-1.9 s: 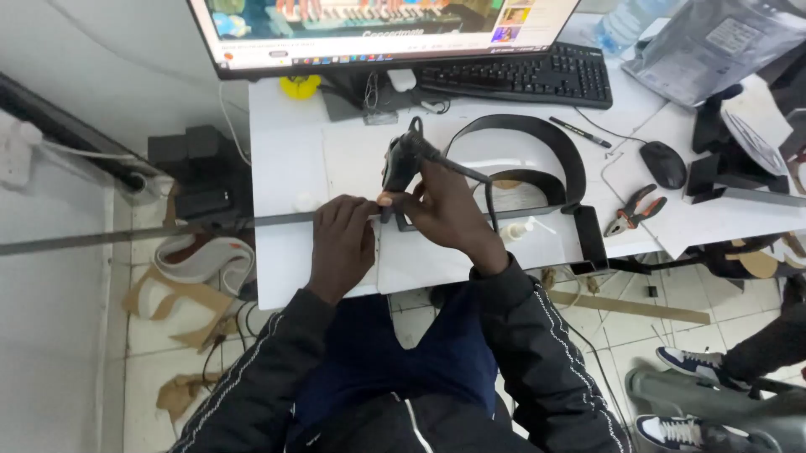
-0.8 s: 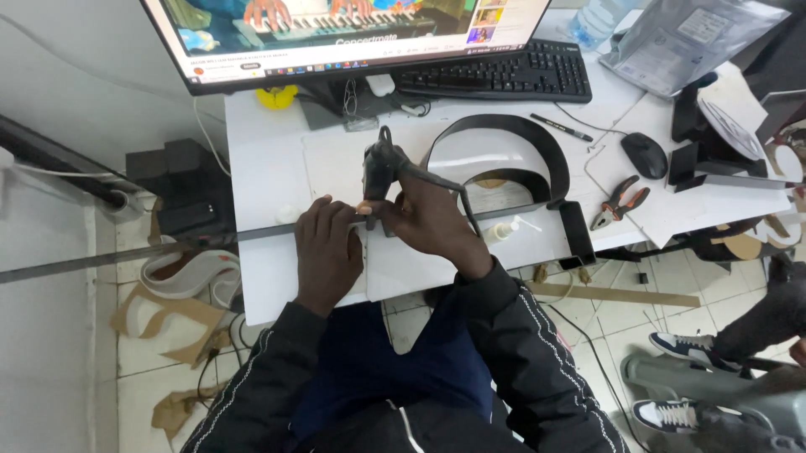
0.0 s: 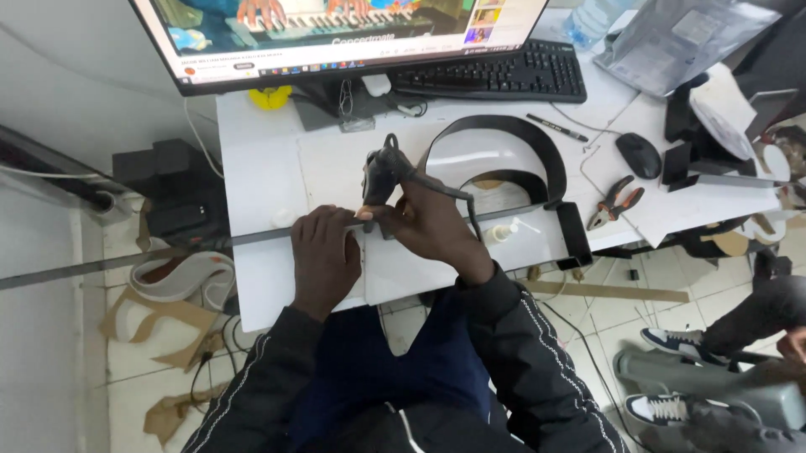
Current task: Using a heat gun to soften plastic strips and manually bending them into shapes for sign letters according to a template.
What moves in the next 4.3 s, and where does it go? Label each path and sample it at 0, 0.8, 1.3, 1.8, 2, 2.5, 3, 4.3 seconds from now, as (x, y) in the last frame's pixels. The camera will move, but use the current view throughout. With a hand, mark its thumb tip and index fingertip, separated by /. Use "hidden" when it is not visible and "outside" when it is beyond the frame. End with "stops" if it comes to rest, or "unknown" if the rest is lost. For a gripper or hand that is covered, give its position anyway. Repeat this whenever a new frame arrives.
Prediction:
right hand: (371, 211)/(370, 167) (372, 213)/(373, 168) (368, 207)/(377, 146) (366, 208)/(375, 146) (363, 207)/(370, 147) (367, 208)/(381, 146) (365, 208)/(378, 145) (369, 209)/(374, 190)

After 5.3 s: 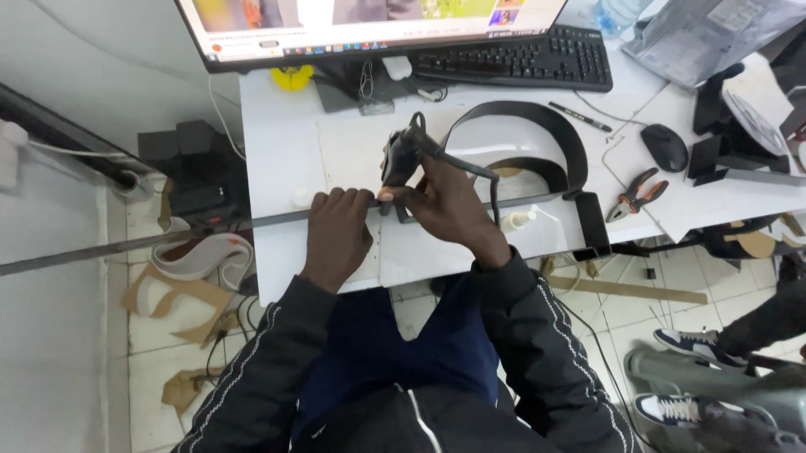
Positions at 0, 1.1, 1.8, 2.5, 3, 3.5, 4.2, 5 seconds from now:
left hand: (357, 223)/(370, 202) (364, 217)/(373, 198) (368, 214)/(371, 201) stops
right hand: (389, 193)/(394, 169) (393, 191)/(399, 163) (391, 191)/(401, 128) (384, 189)/(392, 132) (384, 193)/(392, 141) (381, 194)/(399, 130) (381, 193)/(400, 124) (386, 190)/(401, 118)

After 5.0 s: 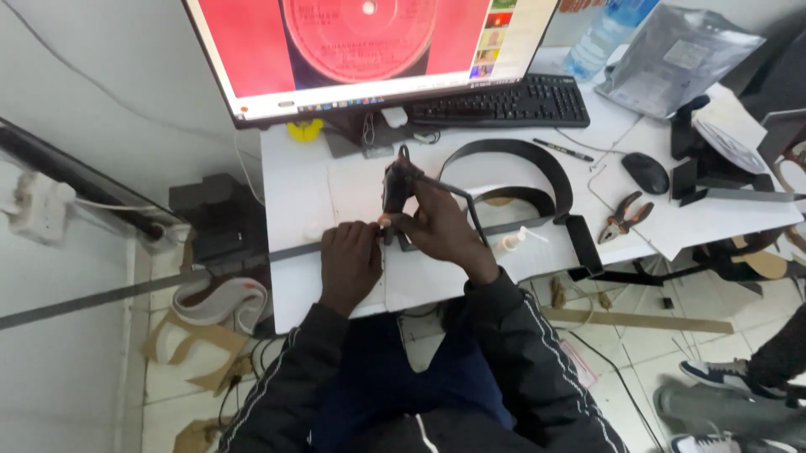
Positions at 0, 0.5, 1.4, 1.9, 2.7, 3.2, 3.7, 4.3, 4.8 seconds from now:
right hand: (386, 217)/(396, 156) (381, 218)/(392, 174) (390, 219)/(402, 165) (384, 215)/(391, 164) (383, 217)/(386, 169) (385, 218)/(387, 180) (378, 221)/(382, 181) (379, 219)/(388, 171) (382, 219)/(386, 181)

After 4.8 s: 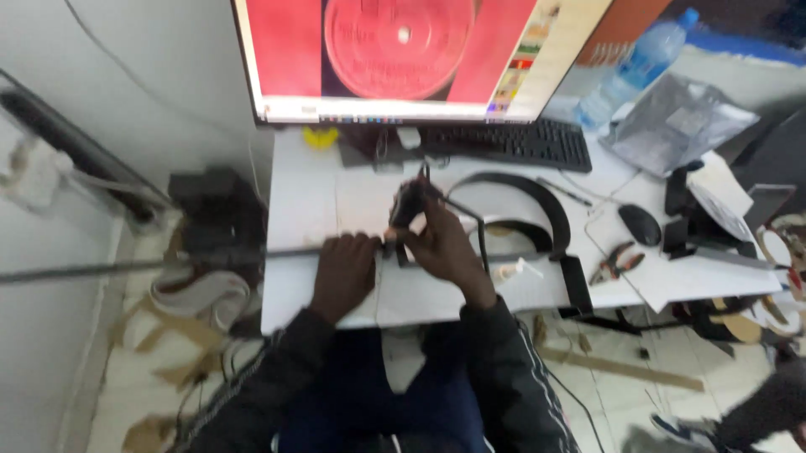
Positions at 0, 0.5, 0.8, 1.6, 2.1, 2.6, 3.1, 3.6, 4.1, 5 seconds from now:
long black plastic strip: (228, 258) (231, 258) (231, 255) (228, 256) (228, 259) (233, 255) (236, 258) (234, 272) (234, 285) (246, 269)
left hand: (370, 258)/(378, 246) (368, 256)/(376, 245) (368, 254)/(376, 243) (371, 254)/(379, 243) (370, 260)/(376, 244) (364, 261)/(378, 243) (363, 250)/(371, 250) (361, 254)/(373, 249) (361, 262)/(374, 250) (383, 257)/(387, 215)
right hand: (389, 233)/(399, 196) (385, 237)/(397, 204) (387, 227)/(394, 192) (396, 232)/(402, 196) (393, 229)/(395, 203) (391, 228)/(397, 207) (389, 231)/(399, 207) (393, 234)/(404, 209) (392, 233)/(400, 215) (402, 234)/(405, 208)

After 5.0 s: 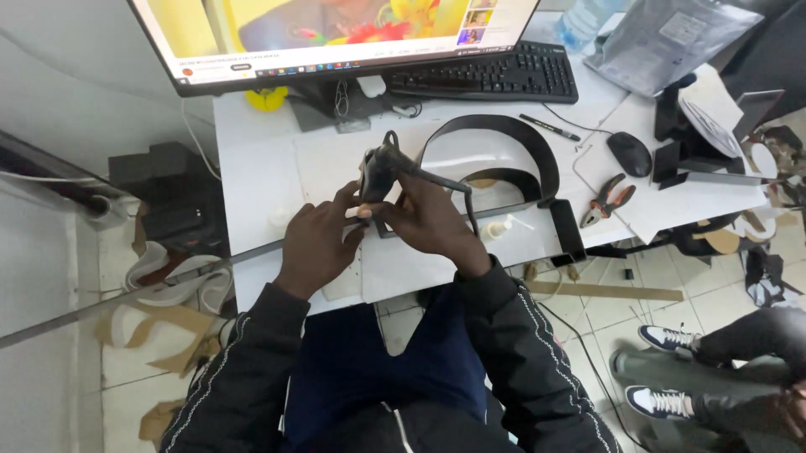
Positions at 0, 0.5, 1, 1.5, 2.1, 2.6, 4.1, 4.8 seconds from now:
long black plastic strip: (203, 269) (200, 268) (200, 268) (201, 265) (199, 266) (190, 260) (191, 251) (211, 242)
left hand: (357, 231)/(355, 185) (357, 227)/(356, 196) (355, 227)/(354, 197) (357, 226)/(356, 192) (341, 237)/(353, 210) (326, 235)/(339, 220) (357, 161)/(357, 130) (349, 218)/(350, 220)
right hand: (373, 208)/(372, 177) (362, 206)/(364, 179) (362, 201)/(363, 178) (362, 199)/(362, 179) (364, 194)/(361, 187) (354, 205)/(358, 192) (361, 204)/(362, 178) (368, 204)/(371, 179)

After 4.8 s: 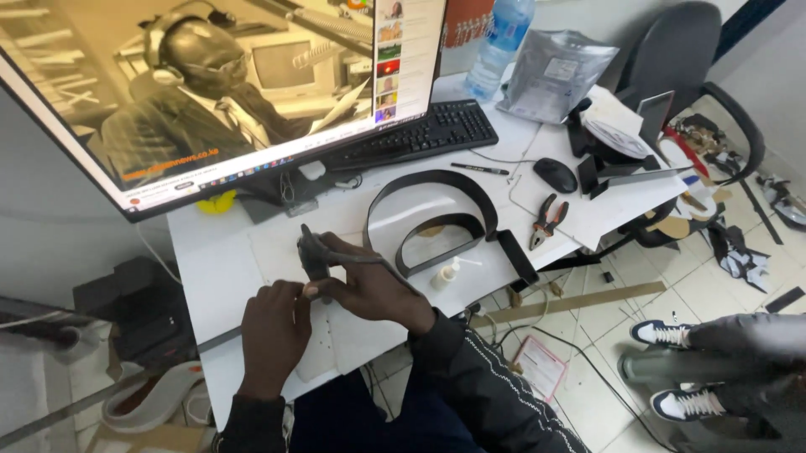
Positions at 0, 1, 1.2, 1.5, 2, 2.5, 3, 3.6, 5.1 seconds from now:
long black plastic strip: (170, 355) (170, 359) (170, 361) (172, 359) (169, 362) (155, 368) stops
right hand: (305, 286)/(307, 262) (310, 286)/(304, 256) (311, 290)/(306, 260) (311, 288)/(304, 258) (311, 287)/(304, 258) (300, 290)/(303, 280) (298, 286)/(303, 275) (304, 289)/(302, 260) (300, 292)/(299, 262)

